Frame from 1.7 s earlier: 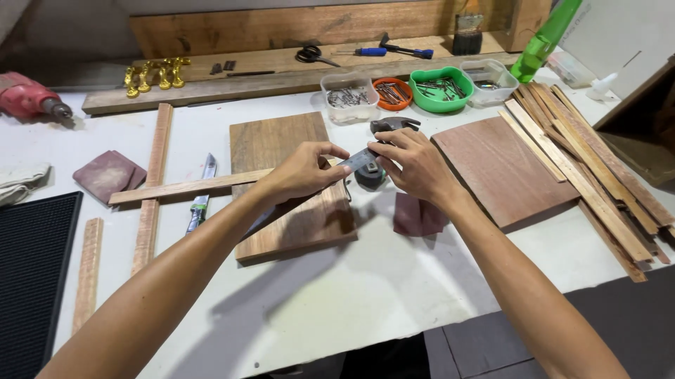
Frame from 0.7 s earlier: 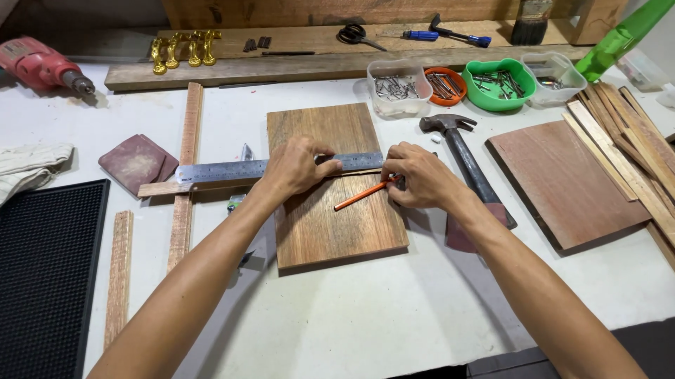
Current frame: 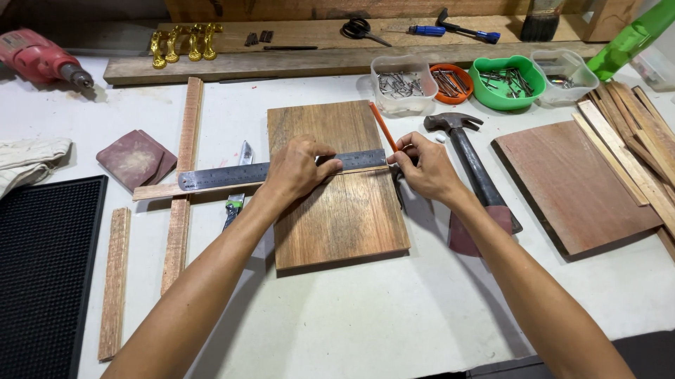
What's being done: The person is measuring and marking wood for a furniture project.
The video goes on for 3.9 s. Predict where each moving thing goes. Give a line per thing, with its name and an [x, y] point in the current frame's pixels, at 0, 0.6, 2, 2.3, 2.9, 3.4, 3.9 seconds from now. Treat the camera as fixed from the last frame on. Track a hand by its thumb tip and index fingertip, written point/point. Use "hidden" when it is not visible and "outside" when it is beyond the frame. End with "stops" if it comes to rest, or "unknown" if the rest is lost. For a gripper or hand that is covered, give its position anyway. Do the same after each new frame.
steel ruler: [283, 171] [287, 171] [282, 174] [284, 173] [283, 176] [289, 172] [419, 178]
orange pencil: [386, 133] [373, 113] [372, 150] [344, 186] stops
left hand: [339, 167]/[333, 158] [338, 169]/[336, 159] [337, 169]/[336, 158] [334, 168]/[333, 158] [331, 169]/[332, 163] [345, 164]/[343, 154] [431, 178]/[421, 174]
right hand: [397, 155]/[396, 152] [371, 147]/[370, 129] [355, 177]/[352, 164] [349, 203]/[356, 189] [354, 193]/[355, 169] [372, 177]/[365, 152] [512, 195]/[517, 172]

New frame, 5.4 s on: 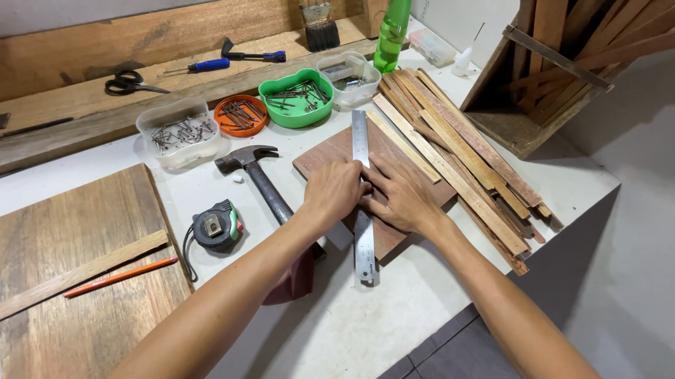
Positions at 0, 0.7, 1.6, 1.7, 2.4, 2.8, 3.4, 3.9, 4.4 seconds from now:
orange pencil: [121, 277] [121, 277] [137, 281] [137, 280] [141, 221] [155, 224] [154, 225] [152, 225] [145, 225]
long pale wooden strip: [32, 297] [32, 297] [35, 308] [34, 308] [30, 309] [18, 314] [12, 313] [1, 318] outside
left hand: [367, 186]/[351, 176] [339, 212]/[340, 183] [105, 311]/[105, 290] [103, 310]/[101, 285] [100, 296]/[108, 282] [98, 280]/[97, 285] [104, 273]/[100, 279] [103, 275]/[98, 281] [105, 278]/[99, 285]
right hand: [363, 202]/[363, 165] [352, 226]/[349, 187] [144, 297]/[138, 281] [138, 295]/[137, 279] [118, 251]/[123, 246] [121, 233]/[142, 243] [124, 233]/[143, 243] [124, 230]/[145, 240] [118, 228]/[142, 238]

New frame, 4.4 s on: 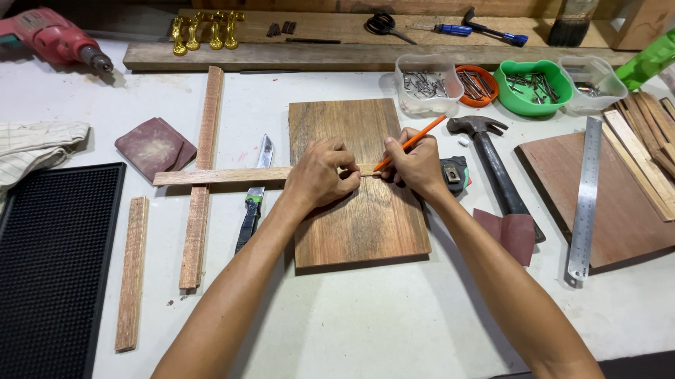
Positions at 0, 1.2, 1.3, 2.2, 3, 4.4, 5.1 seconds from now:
orange pencil: [409, 143] [474, 192] [471, 190] [480, 203] stops
long pale wooden strip: [276, 175] [276, 163] [276, 163] [273, 175] [349, 170] [347, 132] [183, 176]
left hand: [355, 173]/[348, 176] [457, 200]/[455, 184] [454, 200]/[454, 184] [319, 179]/[317, 163] [359, 157]/[359, 168] [326, 163]/[327, 149] [190, 182]/[192, 173]
right hand: [386, 137]/[396, 153] [465, 194]/[476, 180] [463, 194]/[471, 183] [368, 175]/[368, 159] [434, 131]/[430, 122] [348, 140]/[345, 146] [200, 182]/[208, 145]

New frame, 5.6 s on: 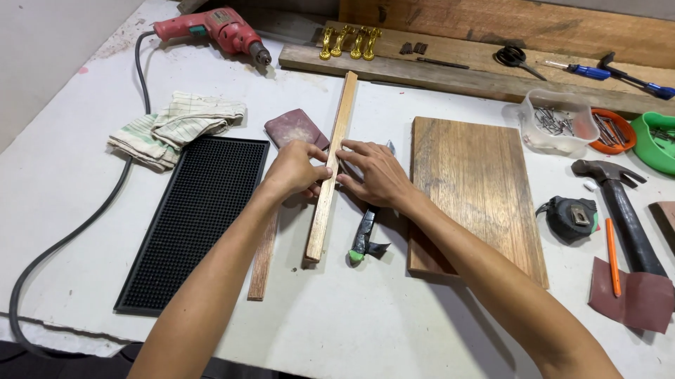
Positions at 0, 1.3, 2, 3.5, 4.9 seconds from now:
long pale wooden strip: [332, 165] [359, 180] [359, 180] hidden hidden
left hand: [331, 172]/[326, 160] [418, 186]/[392, 192] outside outside outside
right hand: [340, 178]/[338, 153] [446, 195]/[448, 159] outside outside outside

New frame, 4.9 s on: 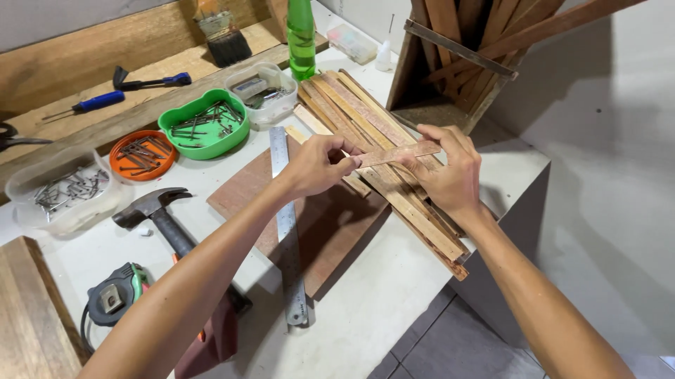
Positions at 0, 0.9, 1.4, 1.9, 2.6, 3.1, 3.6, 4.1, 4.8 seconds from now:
short yellowish wooden strip: [380, 157] [413, 170] [417, 179] [392, 144] [389, 135] [402, 144] stops
short wooden strip with a reddish face: [328, 162] [328, 162] [328, 162] [328, 162] [328, 162] [328, 162] [330, 161] [366, 156] [344, 172]
left hand: [358, 162]/[357, 161] [403, 170]/[407, 160] [401, 173]/[408, 167] [360, 146]/[368, 143] [357, 130]/[368, 120] [336, 168]/[339, 156] [315, 158]/[325, 137] [341, 147]/[336, 145] [310, 180]/[306, 192]
right hand: [398, 160]/[421, 128] [448, 191]/[453, 187] [454, 194]/[451, 186] [418, 162]/[418, 147] [405, 149]/[404, 145] [365, 174]/[367, 162] [351, 178]/[354, 165] [399, 170]/[409, 155] [379, 162]/[376, 157]

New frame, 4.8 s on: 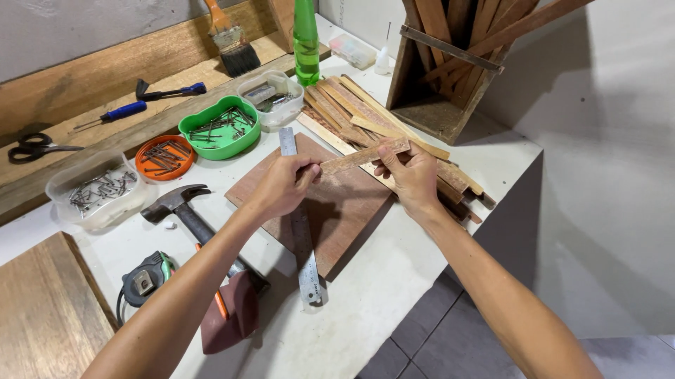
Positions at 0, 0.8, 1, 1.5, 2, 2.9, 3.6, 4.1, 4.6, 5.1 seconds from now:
short wooden strip with a reddish face: [348, 161] [350, 166] [289, 190] [87, 295] outside outside outside outside outside outside
left hand: [318, 168]/[314, 180] [337, 168]/[348, 163] [290, 184]/[296, 180] [136, 261]/[148, 251] outside outside outside outside outside outside
right hand: [380, 148]/[377, 145] [357, 155]/[354, 163] [308, 171]/[308, 180] [161, 237]/[166, 238] outside/[15, 319] [4, 363]/[13, 354] outside outside outside outside

